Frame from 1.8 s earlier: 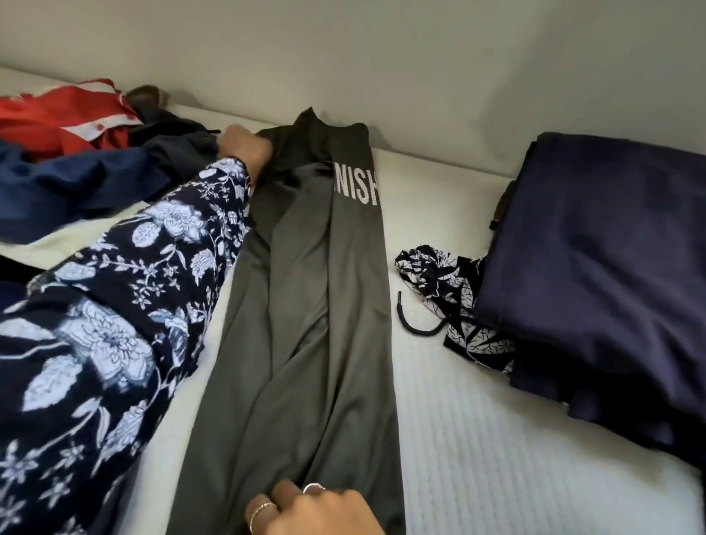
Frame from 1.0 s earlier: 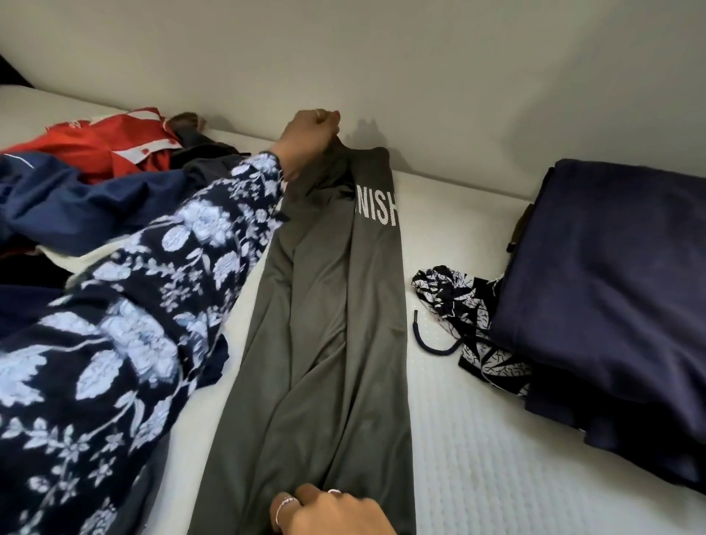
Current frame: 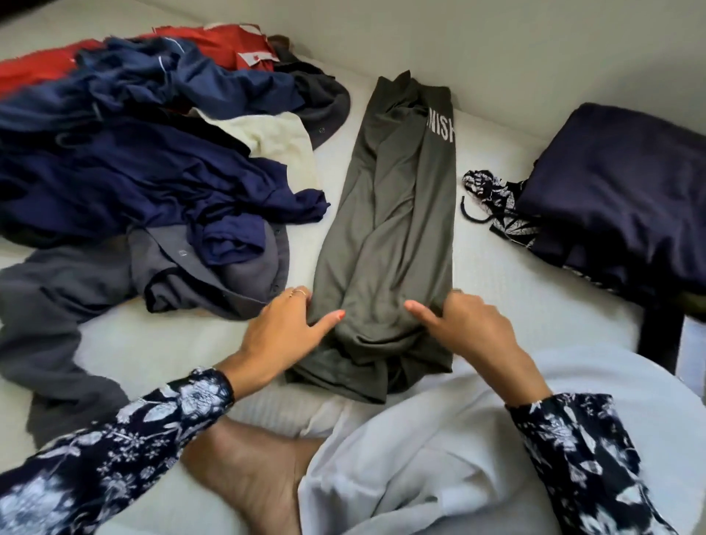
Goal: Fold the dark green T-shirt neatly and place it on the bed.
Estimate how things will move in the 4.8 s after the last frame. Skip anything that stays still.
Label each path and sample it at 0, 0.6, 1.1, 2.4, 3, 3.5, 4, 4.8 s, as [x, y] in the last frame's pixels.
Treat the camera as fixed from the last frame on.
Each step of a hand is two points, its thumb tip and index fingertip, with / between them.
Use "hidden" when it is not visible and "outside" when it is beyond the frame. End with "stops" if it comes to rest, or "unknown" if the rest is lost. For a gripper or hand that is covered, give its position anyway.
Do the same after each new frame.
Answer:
dark green T-shirt with white lettering: [392, 237] [392, 252] [394, 220] [399, 213] [416, 250] [405, 228] [399, 213] [523, 251]
left hand: [340, 310]/[308, 312] [341, 350]/[343, 299] [340, 257]/[360, 256] [369, 270]/[347, 280] [327, 213]/[362, 258] [356, 266]/[357, 255] [363, 180]/[363, 181] [375, 200]/[381, 208]
right hand: [408, 301]/[450, 307] [419, 361]/[431, 348] [430, 271]/[430, 271] [413, 289]/[400, 287] [407, 201]/[401, 208] [382, 301]/[393, 261] [412, 228]/[403, 200] [560, 171]/[544, 196]

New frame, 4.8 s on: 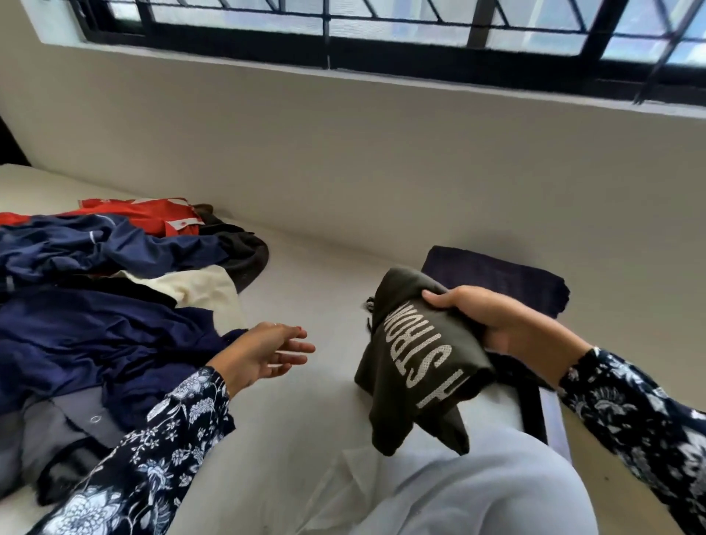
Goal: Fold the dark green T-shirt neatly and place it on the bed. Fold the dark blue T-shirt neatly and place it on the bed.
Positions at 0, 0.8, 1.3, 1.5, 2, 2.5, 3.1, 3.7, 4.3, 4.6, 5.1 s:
dark green T-shirt with white lettering: [421, 355] [379, 291] [379, 269] stops
dark blue T-shirt: [105, 347] [105, 347] [105, 347] [105, 347] [105, 347] [105, 347] outside [224, 354] [251, 219] [312, 142] [324, 226]
left hand: [300, 331]/[305, 337] [311, 315]/[316, 321] [308, 308]/[317, 310] [311, 315]/[319, 317] [189, 315]/[192, 304] outside/[0, 351] [22, 341]/outside [157, 358]/[169, 331] [96, 121]/[115, 126] [79, 11]/[97, 5] [180, 180]/[177, 96]
right hand: [420, 301]/[416, 318] [411, 257]/[395, 264] [372, 303]/[367, 304] [364, 320]/[357, 318] [291, 305]/[281, 306] [103, 347]/[131, 322] [155, 299]/[149, 306] [372, 329]/[381, 330] [426, 131]/[426, 138] [461, 56]/[463, 61] [381, 120]/[382, 126]

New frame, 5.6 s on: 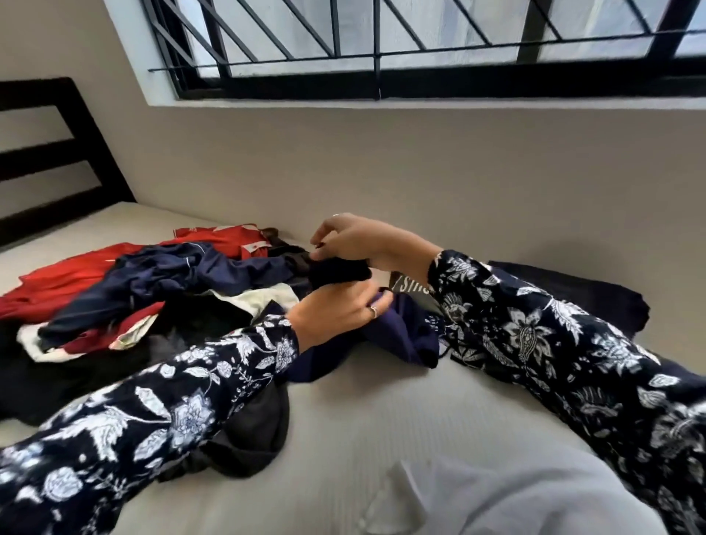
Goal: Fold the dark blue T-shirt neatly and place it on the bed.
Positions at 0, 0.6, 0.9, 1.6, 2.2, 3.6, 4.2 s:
dark blue T-shirt: [370, 331] [321, 335] [306, 346] [302, 376] [303, 367] [354, 212] [372, 209]
left hand: [354, 300]/[371, 297] [271, 317]/[286, 301] [238, 389]/[250, 390] [310, 487]/[305, 455] [270, 371]/[263, 362] [217, 42]/[216, 60] [199, 82]/[211, 68]
right hand: [313, 253]/[318, 250] [348, 381]/[350, 354] [361, 394]/[353, 397] [418, 432]/[394, 409] [409, 333]/[406, 328] [419, 76]/[440, 96] [460, 73]/[466, 68]

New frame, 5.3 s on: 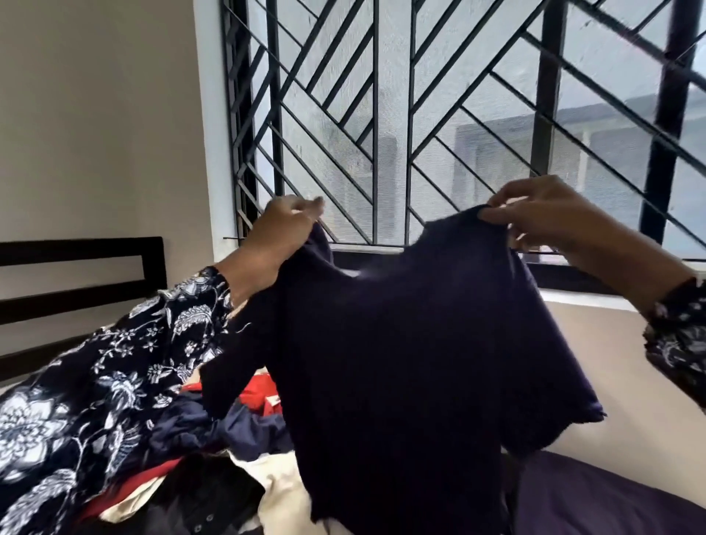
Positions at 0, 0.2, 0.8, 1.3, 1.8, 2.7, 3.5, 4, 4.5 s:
dark blue T-shirt: [403, 381] [400, 412] [361, 403] [380, 374] [387, 368] [402, 360] [409, 359] [445, 278] [409, 341]
left hand: [325, 196]/[324, 214] [430, 253]/[414, 251] [341, 218]/[357, 218] [258, 214]/[263, 236] [282, 274]/[275, 241] [258, 201]/[252, 215] [225, 189]/[225, 209] [154, 10]/[141, 78] [250, 161]/[232, 164]
right hand: [478, 215]/[487, 215] [423, 234]/[425, 232] [365, 260]/[382, 255] [485, 256]/[456, 237] [519, 224]/[522, 231] [542, 233]/[539, 229] [571, 179]/[568, 192] unknown

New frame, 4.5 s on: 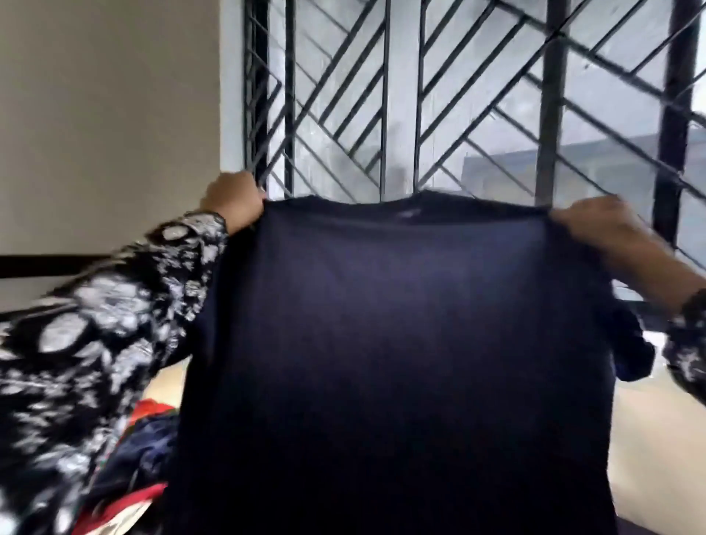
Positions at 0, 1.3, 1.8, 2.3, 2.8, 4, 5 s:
dark blue T-shirt: [408, 370] outside outside outside outside outside outside
left hand: [260, 191]/[243, 193] outside outside outside outside outside outside
right hand: [554, 216]/[561, 234] outside outside [351, 481]/[347, 477] outside outside/[430, 534] outside

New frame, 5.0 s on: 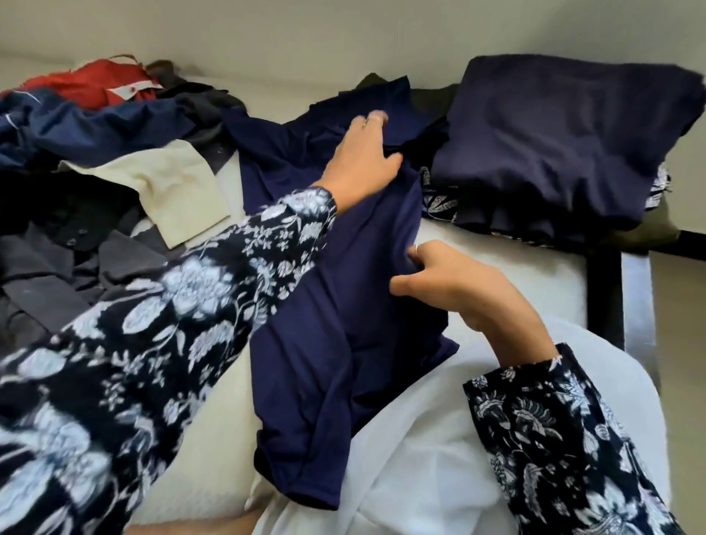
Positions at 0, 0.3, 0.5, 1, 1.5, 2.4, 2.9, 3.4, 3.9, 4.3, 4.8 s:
dark blue T-shirt: [347, 287] [343, 296] [344, 284] [305, 264] [308, 274] [307, 286] [297, 302] [283, 317] [283, 320] [249, 355] [285, 255]
left hand: [399, 157]/[383, 124] [447, 135]/[426, 108] [420, 94]/[419, 101] [249, 86]/[256, 90] [281, 144]/[270, 145] [262, 324]/[238, 333] [256, 381]/[255, 402] [261, 458]/[278, 426] [226, 481]/[200, 446] [204, 477]/[231, 507] [256, 289]/[245, 262]
right hand: [384, 287]/[403, 286] [372, 306]/[398, 285] [377, 321]/[402, 285] [337, 328]/[365, 323] [350, 354]/[339, 341] [361, 407]/[366, 359] [333, 432]/[367, 438] outside/[254, 441] outside/[304, 492] [284, 524]/[245, 499] [302, 285]/[308, 260]

